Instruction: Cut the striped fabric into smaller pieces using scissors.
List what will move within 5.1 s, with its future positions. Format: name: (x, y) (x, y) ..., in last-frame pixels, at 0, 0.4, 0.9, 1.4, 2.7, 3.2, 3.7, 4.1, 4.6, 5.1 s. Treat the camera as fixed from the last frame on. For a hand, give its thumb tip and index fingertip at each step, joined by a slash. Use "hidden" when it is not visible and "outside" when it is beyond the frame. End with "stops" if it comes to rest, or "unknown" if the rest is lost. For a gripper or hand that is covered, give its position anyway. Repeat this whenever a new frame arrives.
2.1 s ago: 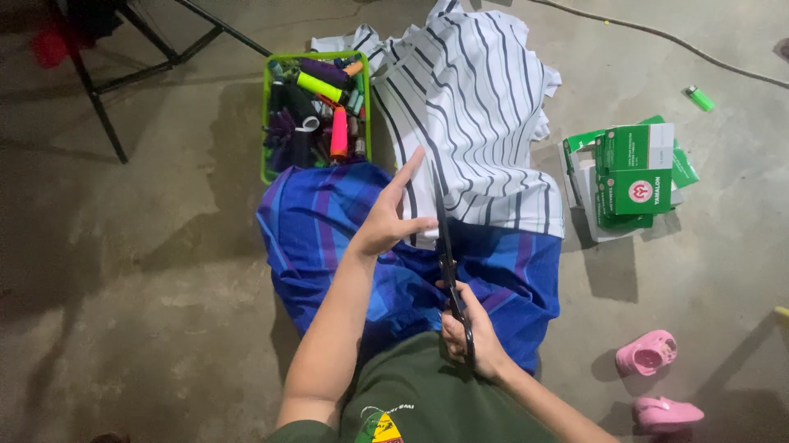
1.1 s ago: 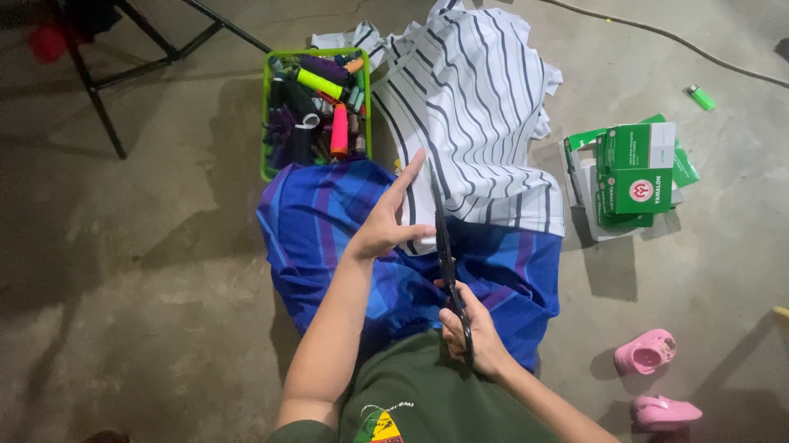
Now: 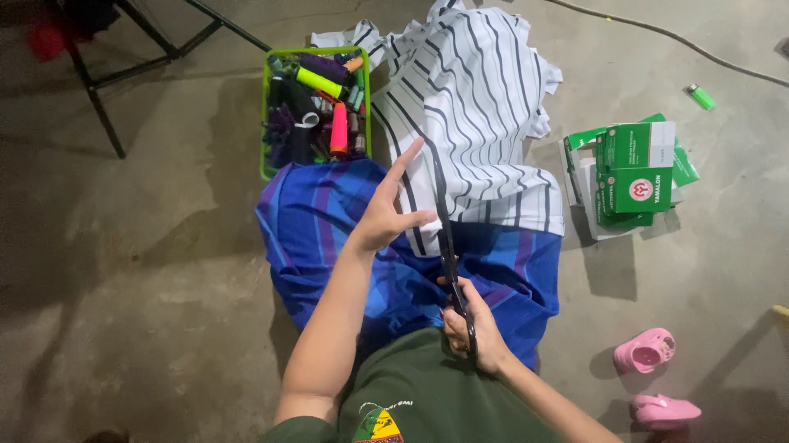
left hand: (436, 213)/(421, 143) (435, 215)/(420, 145) (434, 220)/(423, 148) (423, 187)/(424, 146) (428, 221)/(423, 148) (416, 186)/(420, 152) (424, 218)/(419, 150) (423, 222)/(420, 150) (419, 216)/(417, 152) (431, 210)/(415, 134)

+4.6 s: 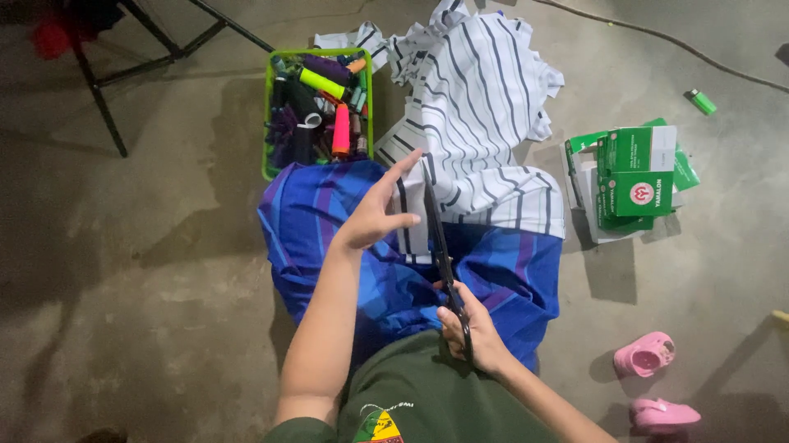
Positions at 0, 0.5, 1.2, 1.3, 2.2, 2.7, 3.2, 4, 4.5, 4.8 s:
left hand: (421, 217)/(420, 153) (433, 211)/(418, 135) (430, 223)/(418, 148) (429, 223)/(418, 150) (418, 208)/(406, 137) (421, 213)/(403, 138) (414, 211)/(411, 143) (419, 200)/(412, 146) (418, 208)/(412, 145) (422, 210)/(410, 141)

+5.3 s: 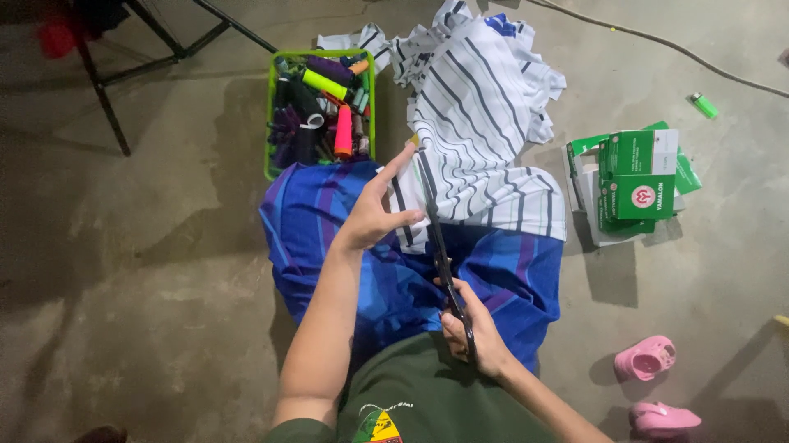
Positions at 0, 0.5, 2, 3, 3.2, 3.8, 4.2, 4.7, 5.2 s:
left hand: (425, 212)/(415, 146) (423, 215)/(413, 149) (414, 191)/(417, 158) (423, 218)/(416, 150) (424, 219)/(415, 150) (425, 220)/(412, 147) (424, 221)/(411, 149) (412, 193)/(418, 158) (415, 204)/(408, 144)

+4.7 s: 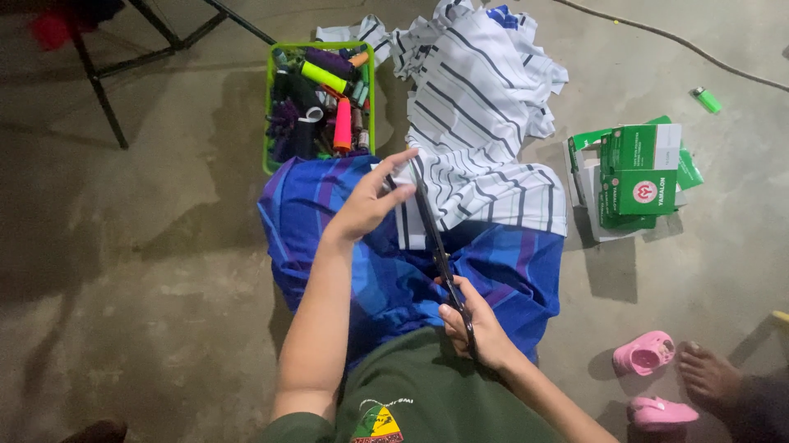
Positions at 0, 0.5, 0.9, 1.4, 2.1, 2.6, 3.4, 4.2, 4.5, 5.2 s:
left hand: (412, 188)/(418, 153) (416, 199)/(409, 138) (424, 209)/(411, 134) (425, 214)/(413, 140) (418, 203)/(418, 151) (405, 185)/(410, 159) (419, 210)/(409, 141) (424, 211)/(411, 142) (422, 212)/(411, 145) (407, 184)/(411, 151)

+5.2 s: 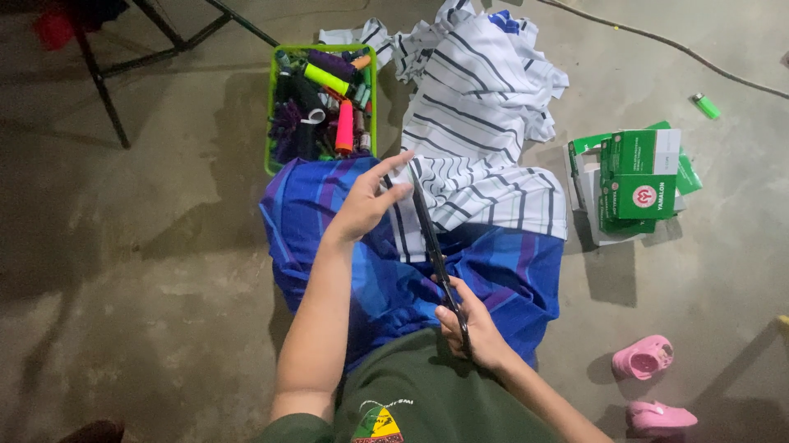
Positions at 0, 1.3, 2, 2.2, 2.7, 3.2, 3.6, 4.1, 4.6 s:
black scissors: (438, 261) (416, 270) (412, 267) (413, 268) (413, 268) (432, 256) (434, 252) (430, 260) (505, 206)
white fabric with dark stripes: (469, 192) (436, 195) (437, 198) (437, 198) (438, 198) (444, 195) (444, 195) (450, 191) (450, 191)
left hand: (409, 186)/(413, 153) (366, 211)/(350, 156) (379, 222)/(344, 154) (385, 223)/(351, 156) (383, 229)/(351, 161) (274, 221)/(284, 243) (345, 302)/(396, 258) (343, 173)/(353, 186) (368, 208)/(368, 226)
right hand: (436, 311)/(431, 283) (441, 331)/(428, 278) (434, 327)/(422, 274) (434, 325)/(421, 272) (430, 327)/(421, 274) (445, 311)/(443, 265) (448, 307)/(444, 259) (450, 315)/(443, 266) (494, 268)/(519, 214)

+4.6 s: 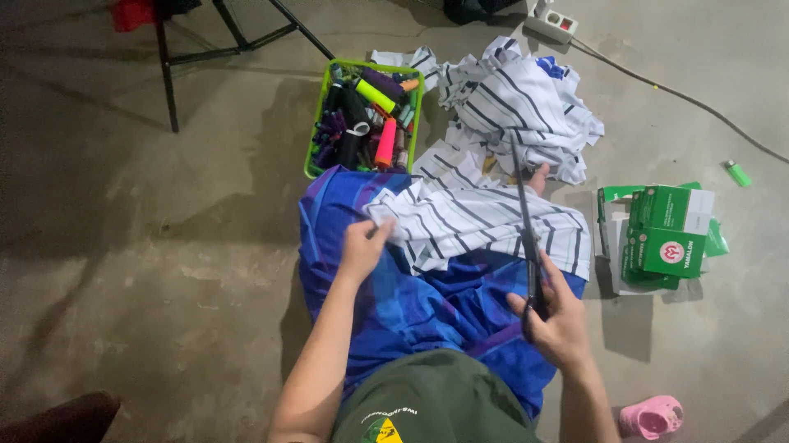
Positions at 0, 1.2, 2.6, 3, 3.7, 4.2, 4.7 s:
black scissors: (529, 240) (466, 239) (505, 249) (463, 285) (447, 289) (442, 284) (441, 284)
white fabric with dark stripes: (475, 218) (492, 226) (456, 207) (460, 206) (468, 210) stops
left hand: (392, 222)/(389, 239) (420, 281)/(429, 286) (373, 223)/(336, 182) (392, 209)/(396, 186) (408, 220)/(395, 173) (413, 232)/(397, 174) (414, 236)/(399, 176)
right hand: (510, 299)/(541, 250) (445, 286)/(470, 244) (499, 290)/(509, 263) (480, 340)/(467, 303) (463, 343)/(452, 305) (452, 338)/(447, 298) (453, 338)/(443, 302)

